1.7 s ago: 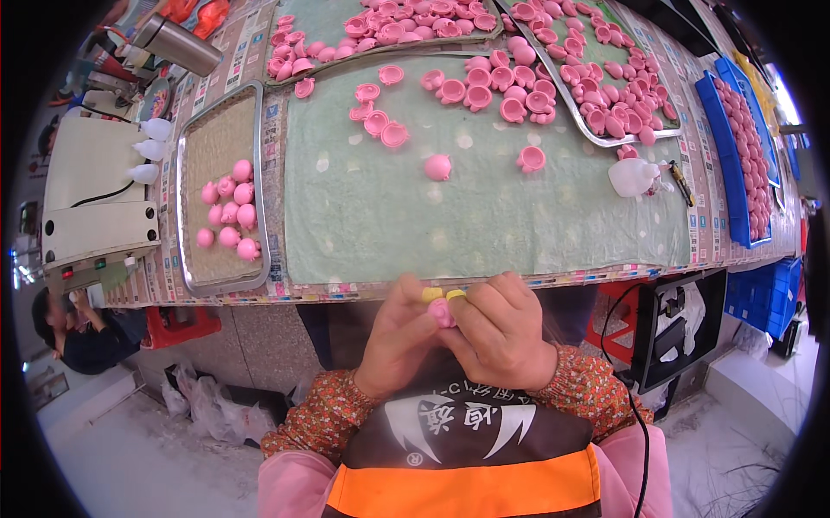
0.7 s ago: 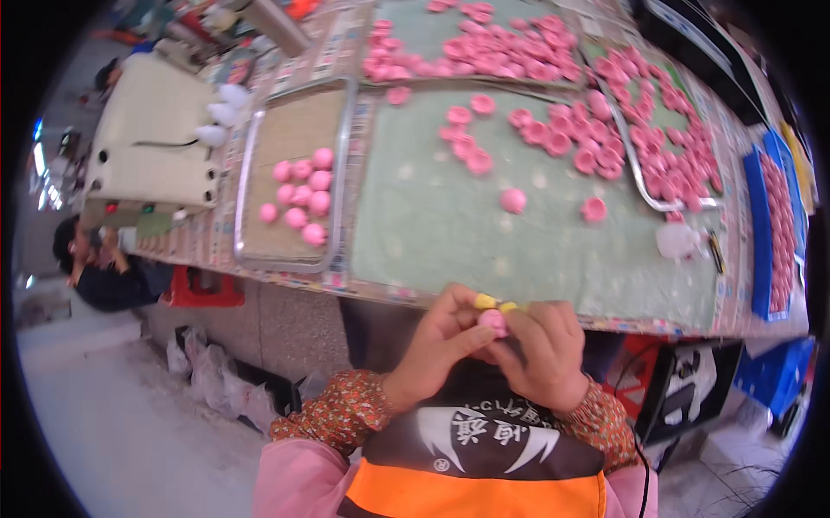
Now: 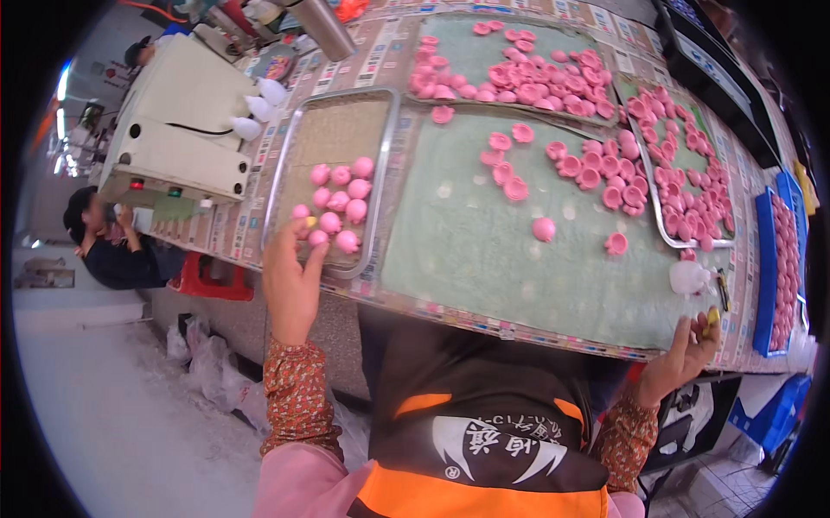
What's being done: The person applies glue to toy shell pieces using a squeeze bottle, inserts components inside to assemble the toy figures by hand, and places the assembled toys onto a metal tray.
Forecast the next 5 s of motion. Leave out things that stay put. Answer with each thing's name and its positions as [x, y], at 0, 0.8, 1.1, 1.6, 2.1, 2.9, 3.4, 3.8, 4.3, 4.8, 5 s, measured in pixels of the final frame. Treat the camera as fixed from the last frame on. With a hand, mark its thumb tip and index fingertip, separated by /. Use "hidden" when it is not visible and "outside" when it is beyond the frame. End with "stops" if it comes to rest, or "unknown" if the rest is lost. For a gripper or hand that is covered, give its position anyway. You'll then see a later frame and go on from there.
pink toy shell half: [543, 229] [531, 224] [527, 222] [557, 309] [537, 340] [497, 316] [497, 320] [499, 326] [501, 331] [490, 337] [481, 332]
white glue squeeze bottle: [689, 277] [687, 283] [697, 301] [602, 326] [582, 323] [578, 352] [566, 384] [558, 383] [560, 381] [580, 374] [581, 375]
left hand: [323, 244]/[308, 223] [535, 240]/[543, 218] [516, 228]/[527, 211] [553, 302]/[561, 287] [530, 329]/[541, 312] [483, 315]/[512, 298] [482, 328]/[505, 295] [486, 333]/[506, 301] [487, 337]/[511, 316] [472, 335]/[499, 334] [469, 333]/[489, 322]
right hand: [687, 321]/[710, 310] [679, 284]/[688, 279] [683, 301]/[701, 287] [552, 328]/[604, 291] [550, 334]/[570, 300] [557, 373]/[577, 328] [533, 396]/[565, 377] [528, 393]/[553, 375] [529, 390]/[555, 374] [550, 387]/[574, 358] [550, 387]/[575, 361]

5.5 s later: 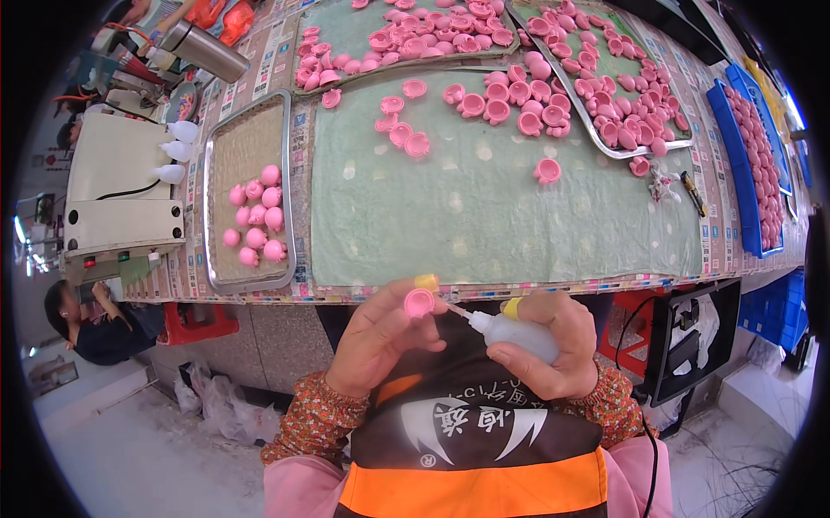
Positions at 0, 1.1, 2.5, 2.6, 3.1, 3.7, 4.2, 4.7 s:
pink toy shell half: [419, 303] [414, 291] [426, 299] [427, 300] [426, 293] [441, 260] [427, 261] [423, 258]
white glue squeeze bottle: [519, 337] [495, 337] [503, 343] [503, 344] [530, 314] [656, 183] [656, 190] [651, 195]
left hand: [403, 309]/[426, 281] [399, 302]/[416, 267] [401, 294]/[433, 284] [401, 295]/[433, 284] [402, 292]/[429, 278] [420, 269]/[443, 241] [409, 267]/[435, 242] [407, 268]/[431, 241]
right hand: [497, 353]/[519, 318] [475, 347]/[495, 318] [480, 355]/[500, 328] [480, 357]/[500, 330] [513, 329]/[531, 294] [660, 182]/[664, 173] [657, 189]/[684, 187] [546, 173]/[546, 135]

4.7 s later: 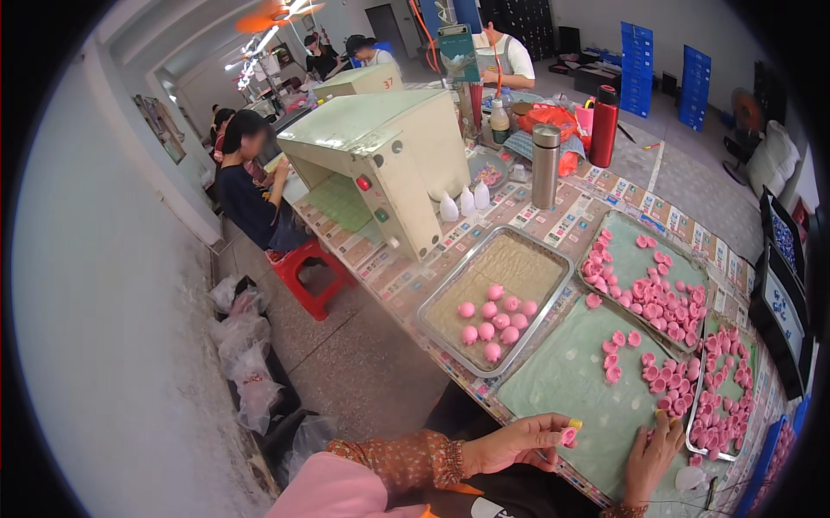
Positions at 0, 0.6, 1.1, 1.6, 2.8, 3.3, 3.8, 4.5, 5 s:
pink toy shell half: [568, 435] [562, 443] [556, 447] [558, 452] [566, 468] [565, 476] [558, 474] stops
pink toy shell half: [652, 441] [649, 448] [650, 447] [640, 453] [574, 473] [572, 474] [563, 473] [557, 479] [557, 477]
left hand: [561, 434]/[576, 430] [555, 441]/[566, 435] [549, 445]/[562, 437] [551, 448]/[565, 441] [558, 473]/[572, 456] [555, 482]/[563, 466] [557, 482]/[566, 463] [548, 486]/[551, 467] [550, 485]/[556, 462]
right hand: [649, 435]/[668, 413] [640, 456]/[660, 434] [643, 455]/[657, 440] [640, 463]/[652, 452] [562, 486]/[581, 470] [559, 491]/[579, 478] [555, 486]/[579, 474] [549, 490]/[566, 480] [550, 489]/[569, 475]

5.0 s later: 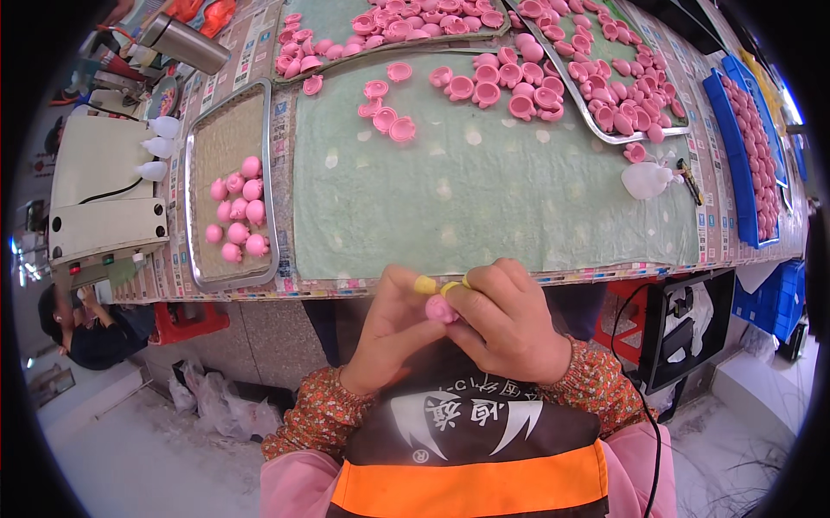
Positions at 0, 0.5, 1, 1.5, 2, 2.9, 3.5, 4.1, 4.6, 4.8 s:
pink toy shell half: [440, 310] [440, 310] [430, 302] [447, 290] [211, 226] [221, 199] stops
pink toy shell half: [442, 308] [443, 308] [431, 303] [448, 288] [211, 224] [221, 199] stops
white glue squeeze bottle: [646, 180] [646, 180] [646, 180] [646, 180] [646, 180] [646, 182] [631, 189] [535, 225] [530, 254] [515, 263]
pink toy shell half: [402, 128] [402, 128] hidden hidden hidden hidden hidden hidden [489, 296] [474, 297]
left hand: [442, 326]/[428, 289] [446, 326]/[426, 301] [434, 314]/[415, 296] [443, 296]/[431, 274] [215, 227]/[203, 216] [416, 136]/[407, 123] [435, 189]/[441, 168] [481, 271]/[476, 245] [478, 299]/[491, 266] [467, 308]/[481, 272]
right hand: [456, 321]/[454, 297] [457, 325]/[452, 304] [449, 331]/[455, 317] [453, 310]/[456, 287] [546, 253]/[549, 238] [632, 186]/[656, 168] [608, 191]/[631, 169] [501, 251]/[520, 198] [497, 268]/[512, 227] [484, 275]/[495, 240]

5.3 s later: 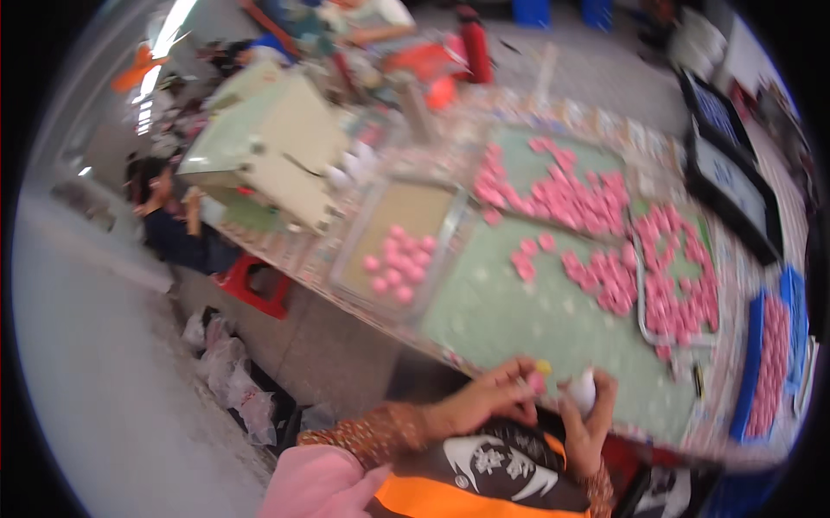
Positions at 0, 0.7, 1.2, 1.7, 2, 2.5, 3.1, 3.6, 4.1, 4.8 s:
white glue squeeze bottle: [582, 392] [590, 419] [583, 417] [571, 420] [568, 419] [580, 417] [575, 418] [575, 415] [568, 411] [564, 421]
pink toy shell half: [534, 382] [539, 376] [542, 379] [536, 383] [527, 387] [515, 374] [519, 368] [521, 364] [521, 372] [522, 365]
left hand: [532, 380]/[542, 372] [531, 373]/[545, 362] [536, 380]/[549, 367] [530, 386]/[542, 372] [521, 388]/[536, 380] [507, 376]/[522, 364] [512, 367]/[529, 351] [509, 357]/[529, 356] [513, 370]/[529, 358] [510, 361]/[526, 353]
right hand: [565, 403]/[587, 374] [561, 436]/[589, 413] [553, 432]/[579, 418] [547, 431]/[571, 426] [543, 431]/[568, 422] [558, 431]/[584, 409] [553, 433]/[580, 407] [553, 427]/[579, 407] [543, 418]/[571, 404] [538, 429]/[567, 415]

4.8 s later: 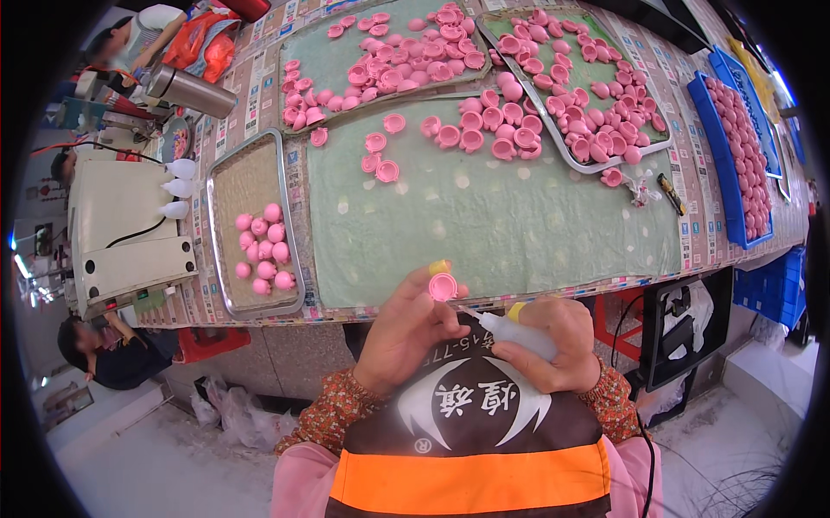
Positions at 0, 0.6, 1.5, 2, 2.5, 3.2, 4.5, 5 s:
white glue squeeze bottle: [521, 337] [515, 338] [517, 335] [618, 237] [655, 203] stops
pink toy shell half: [442, 286] [455, 299] [451, 297] [451, 293] [437, 289] [440, 289] [442, 280] [454, 280]
pink toy shell half: [611, 177] [611, 177] [611, 177] [611, 177] [611, 177] [605, 175] [545, 228] [528, 238]
left hand: [422, 294]/[442, 266] [429, 293]/[459, 283] [436, 296]/[454, 280] [435, 298]/[455, 271] [421, 298]/[441, 268] [428, 297]/[444, 268] [431, 293]/[442, 259] [446, 295]/[453, 263]
right hand: [499, 353]/[523, 325] [495, 352]/[518, 325] [500, 350]/[521, 324] [609, 239]/[620, 206] [641, 202]/[663, 185] [592, 183]/[606, 180] [548, 247]/[562, 224] [534, 249]/[544, 230]

